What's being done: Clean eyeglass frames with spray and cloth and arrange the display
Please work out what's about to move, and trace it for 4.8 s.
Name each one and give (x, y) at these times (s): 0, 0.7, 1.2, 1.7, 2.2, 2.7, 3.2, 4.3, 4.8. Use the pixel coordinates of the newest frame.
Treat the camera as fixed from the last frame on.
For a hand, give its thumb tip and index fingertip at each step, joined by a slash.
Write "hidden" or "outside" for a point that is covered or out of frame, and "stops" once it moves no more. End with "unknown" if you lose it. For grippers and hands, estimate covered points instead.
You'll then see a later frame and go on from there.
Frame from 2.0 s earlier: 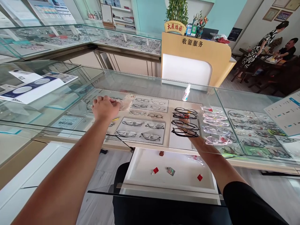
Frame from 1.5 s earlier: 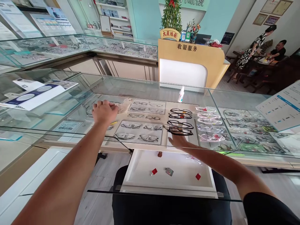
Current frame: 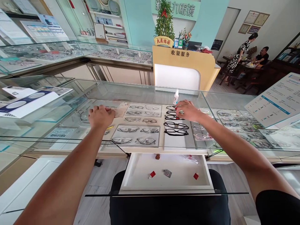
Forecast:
black-framed eyeglasses: (176, 132) (176, 132) (176, 132) (176, 128) (175, 126) (175, 124) stops
black-framed eyeglasses: (176, 126) (176, 126) (176, 126) (174, 123) (173, 120) (175, 118) stops
right hand: (177, 114)/(177, 116) (178, 116)/(177, 117) (177, 119)/(176, 120) (176, 127)/(176, 128) (176, 126)/(176, 127) (177, 123)/(177, 122) (206, 119)/(205, 119) (206, 129)/(206, 129) (205, 135)/(206, 135)

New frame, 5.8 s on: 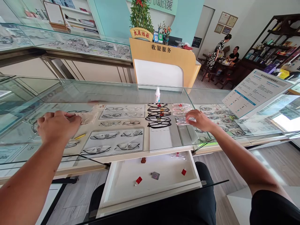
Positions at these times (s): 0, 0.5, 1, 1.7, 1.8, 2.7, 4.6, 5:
thin dark-rimmed eyeglasses: (128, 146) (128, 146) (128, 146) (127, 144) (128, 144) (125, 126) (129, 128) (129, 128)
light thin-framed eyeglasses: hidden hidden hidden hidden hidden hidden (141, 120) (138, 126)
left hand: (81, 114)/(69, 116) (77, 116)/(69, 117) (75, 119)/(68, 119) stops
right hand: (188, 121)/(187, 123) (185, 128)/(182, 127) (133, 156)/(133, 150) (130, 144)/(131, 142) (131, 146)/(132, 144) (129, 126)/(132, 128) (132, 124)/(132, 123) unknown

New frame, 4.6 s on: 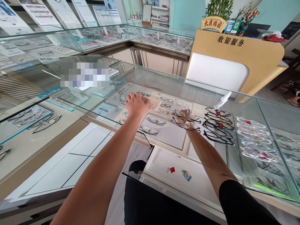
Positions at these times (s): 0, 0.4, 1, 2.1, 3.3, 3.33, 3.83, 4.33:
light thin-framed eyeglasses: (185, 115) (185, 121) (186, 146) (184, 108) (188, 108) stops

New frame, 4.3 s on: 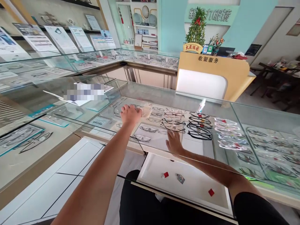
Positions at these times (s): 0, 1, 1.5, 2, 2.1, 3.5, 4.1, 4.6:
hinged glass display case door: (183, 182) (183, 182) (183, 182) (183, 182) (183, 182) (181, 147) (187, 151) (187, 151)
left hand: (138, 109)/(134, 109) (138, 110)/(131, 104) (138, 110)/(131, 105) (141, 121)/(139, 116) (148, 150)/(150, 134) (174, 162)/(169, 154) (202, 192)/(197, 189) (200, 193)/(195, 194)

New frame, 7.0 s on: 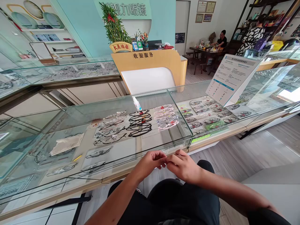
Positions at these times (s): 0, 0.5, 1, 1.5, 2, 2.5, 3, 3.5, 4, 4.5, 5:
clear pink eyeglasses with red tag: (168, 125) (168, 125) (168, 125) (169, 123) (115, 72) (129, 97) (135, 97) (134, 97) (137, 99) (137, 99) (136, 97)
left hand: (171, 161)/(167, 162) (174, 155)/(170, 159) (172, 130)/(170, 135) (166, 125)/(164, 127) (118, 79)/(116, 82) (127, 97)/(131, 101) (134, 100)/(136, 102) stops
right hand: (169, 163)/(168, 168) (176, 156)/(174, 165) (187, 152)/(183, 156) (209, 148)/(205, 153) (155, 89)/(148, 91) (140, 103)/(138, 106) (137, 104)/(138, 107) (133, 103)/(137, 106) (133, 106)/(141, 107) (150, 91)/(154, 90) (140, 102)/(140, 92)

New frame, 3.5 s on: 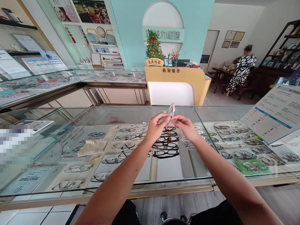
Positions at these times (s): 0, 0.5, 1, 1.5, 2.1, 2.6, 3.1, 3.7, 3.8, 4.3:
small white spray bottle: (166, 118) (166, 118) (166, 118) (166, 118) (166, 118) (166, 118) (166, 118) (166, 118) (166, 118) (152, 107)
clear pink eyeglasses with red tag: (172, 112) (174, 115) (173, 114) (173, 112) (174, 113) (165, 111) (173, 114) (183, 108) stops
left hand: (171, 117)/(171, 117) (172, 118)/(171, 119) (171, 118)/(169, 119) (172, 117)/(170, 118) (174, 118)/(171, 119) (168, 114)/(165, 115) (172, 119)/(167, 118) (174, 126)/(171, 121) (174, 126)/(171, 120) (161, 111)/(154, 108)
right hand: (171, 120)/(171, 122) (171, 123)/(174, 124) (188, 109)/(191, 108) (175, 118)/(178, 108) (177, 119)/(180, 103) (180, 123)/(176, 111) (169, 123)/(167, 117) (177, 115)/(177, 111) stops

